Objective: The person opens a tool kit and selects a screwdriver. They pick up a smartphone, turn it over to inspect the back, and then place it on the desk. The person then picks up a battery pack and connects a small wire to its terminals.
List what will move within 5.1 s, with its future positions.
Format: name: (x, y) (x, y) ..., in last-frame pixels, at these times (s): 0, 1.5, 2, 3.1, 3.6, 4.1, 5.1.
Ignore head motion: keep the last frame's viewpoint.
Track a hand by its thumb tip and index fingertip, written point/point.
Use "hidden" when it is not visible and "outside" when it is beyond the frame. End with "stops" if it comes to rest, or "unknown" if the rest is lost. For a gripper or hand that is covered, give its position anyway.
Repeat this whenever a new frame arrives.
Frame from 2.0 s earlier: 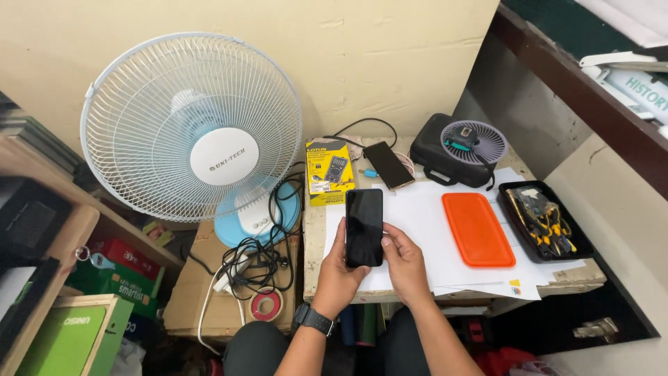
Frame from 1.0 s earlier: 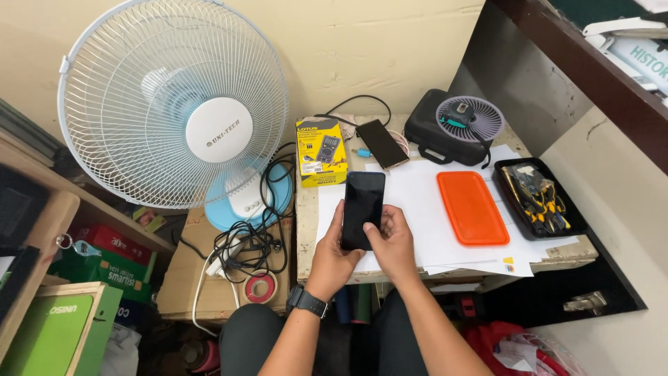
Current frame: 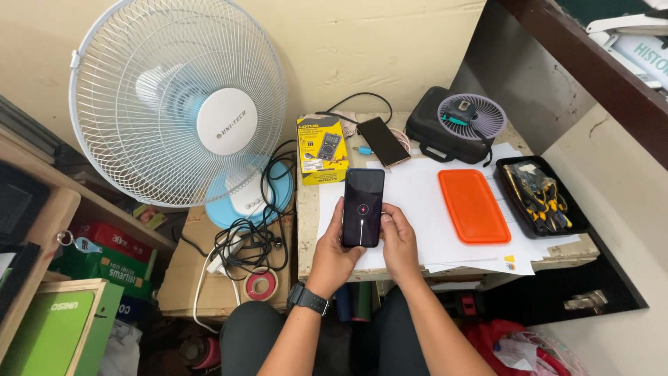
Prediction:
blue smartphone: (362, 208) (360, 207) (360, 208) (348, 204) (333, 201) (339, 187) (376, 216)
left hand: (362, 250)/(339, 196) (364, 251)/(337, 197) (364, 251)/(338, 198) (368, 238)/(330, 194) (331, 231)/(344, 218) (335, 213)/(353, 194) (363, 234)/(382, 216)
right hand: (388, 217)/(377, 207) (366, 225)/(374, 204) (374, 223)/(374, 204) (368, 217)/(365, 203) (364, 224)/(358, 205) (383, 228)/(376, 210) (399, 240)/(399, 217)

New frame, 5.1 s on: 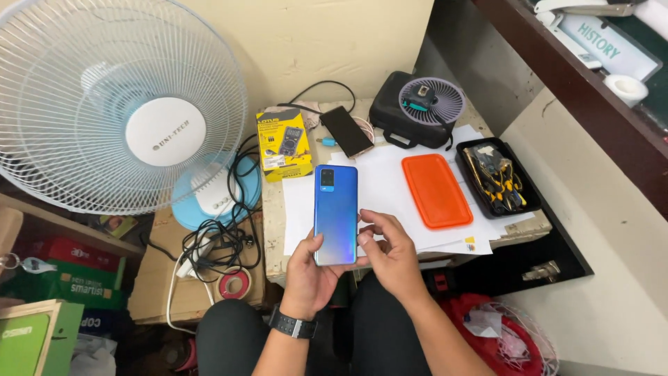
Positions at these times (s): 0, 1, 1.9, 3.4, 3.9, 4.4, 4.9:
blue smartphone: (336, 214) (357, 194) (338, 205) (323, 204) stops
black plastic tool tray: (497, 178) (497, 178) (497, 174) (380, 209) stops
bunch of yellow-and-black pliers: (502, 186) (502, 186) (502, 186) (502, 186) (502, 186) (368, 225) (374, 226)
left hand: (322, 235)/(343, 213) (363, 215)/(349, 185) (351, 223)/(330, 196) (340, 221)/(327, 200) (337, 219)/(332, 204) stops
right hand: (361, 236)/(360, 212) (420, 230)/(415, 218) (476, 203)/(487, 203) (351, 241)/(362, 239) (415, 218)/(409, 205) (359, 232)/(366, 204) (369, 233)/(371, 196)

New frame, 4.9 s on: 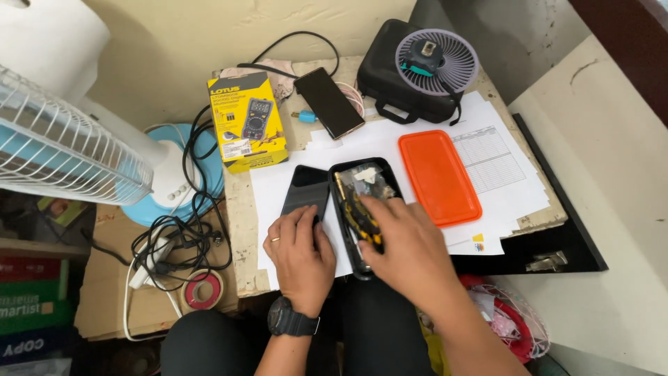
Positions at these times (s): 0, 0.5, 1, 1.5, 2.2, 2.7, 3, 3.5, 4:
bunch of yellow-and-black pliers: (364, 220) (390, 214) (403, 203) (401, 202) (403, 209) (403, 203) (401, 201) (395, 199) (395, 198)
left hand: (318, 227)/(316, 209) (316, 228)/(316, 211) (316, 229)/(317, 212) (318, 229)/(319, 212) (318, 228)/(319, 212) (343, 230)/(340, 228) (395, 253)/(385, 241) (386, 248)/(384, 247) (388, 249)/(390, 245)
right hand: (362, 244)/(364, 196) (385, 240)/(391, 203) (404, 233)/(409, 198) (403, 233)/(408, 200) (412, 231)/(417, 197) (414, 228)/(410, 200) stops

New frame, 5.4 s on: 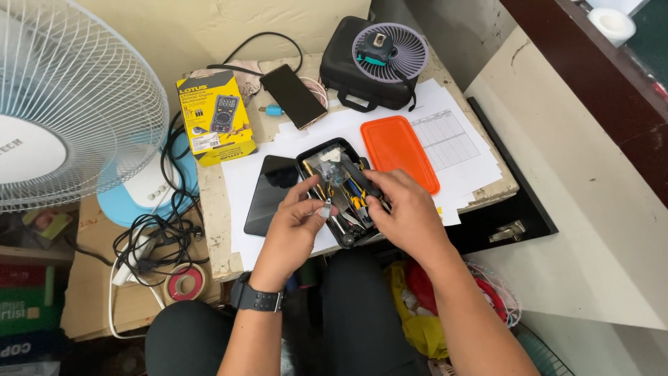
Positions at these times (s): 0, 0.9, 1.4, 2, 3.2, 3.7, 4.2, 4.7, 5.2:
bunch of yellow-and-black pliers: (361, 181) (348, 188) (366, 184) (367, 186) (347, 198) stops
small silver metal bracket: (325, 211) (306, 206) (304, 210) (304, 215) (301, 213) (303, 214) (307, 213) (317, 210) (215, 344)
left hand: (323, 210)/(336, 210) (308, 203)/(323, 209) (301, 212)/(317, 215) (302, 217)/(304, 213) (299, 211)/(311, 212) (301, 211)/(310, 213) (308, 211)/(317, 209) (313, 213)/(320, 209) outside
right hand: (371, 199)/(365, 174) (360, 212)/(353, 177) (379, 193)/(374, 166) (375, 199)/(370, 174) (350, 203)/(341, 192) (366, 183)/(359, 166) (309, 217)/(307, 204) (317, 209)/(323, 204) (211, 350)/(205, 335)

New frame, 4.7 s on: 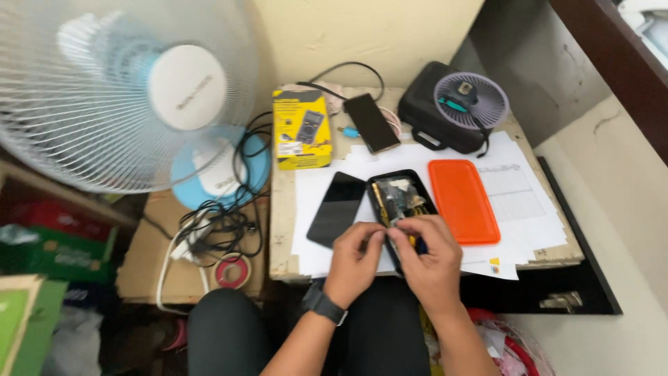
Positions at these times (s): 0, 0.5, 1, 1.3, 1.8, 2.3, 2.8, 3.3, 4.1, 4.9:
small silver metal bracket: (387, 230) (280, 332) outside outside outside outside outside outside outside outside
left hand: (380, 231)/(387, 230) outside/(267, 375) outside outside outside outside outside outside outside outside/(29, 372)
right hand: (392, 228)/(398, 225) (276, 337)/(271, 321) outside outside outside outside outside outside outside outside

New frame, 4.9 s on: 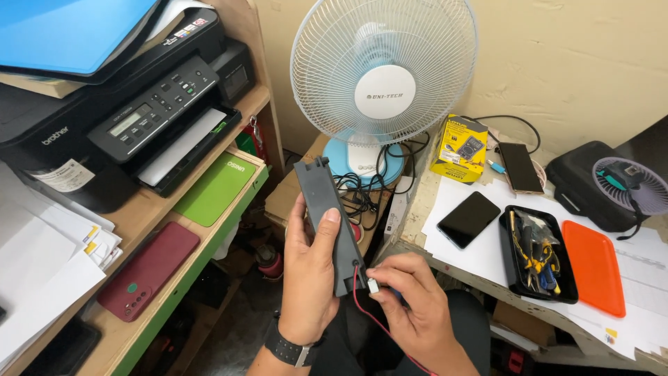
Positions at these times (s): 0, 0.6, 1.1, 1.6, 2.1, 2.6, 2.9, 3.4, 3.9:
small silver metal bracket: (373, 285) (371, 290) (363, 296) (359, 310) (367, 298) (376, 294) (392, 276) (399, 269) (386, 249)
black battery pack with red wire: (331, 227) (343, 231) (335, 228) (348, 236) (347, 233) (352, 233) (362, 225) (361, 229) (346, 230)
left hand: (331, 212)/(313, 188) (344, 218)/(342, 194) (320, 226)/(326, 196) (335, 227)/(348, 204) (337, 219)/(349, 207) (344, 220)/(346, 199) (360, 232)/(350, 198) (370, 240)/(330, 204) (356, 235)/(356, 220)
right hand: (380, 290)/(369, 273) (380, 294)/(369, 281) (362, 309)/(375, 284) (368, 310)/(364, 293) (370, 305)/(374, 277) (384, 293)/(377, 277) (392, 281)/(389, 265) (396, 276)/(392, 263) (403, 264)/(398, 246)

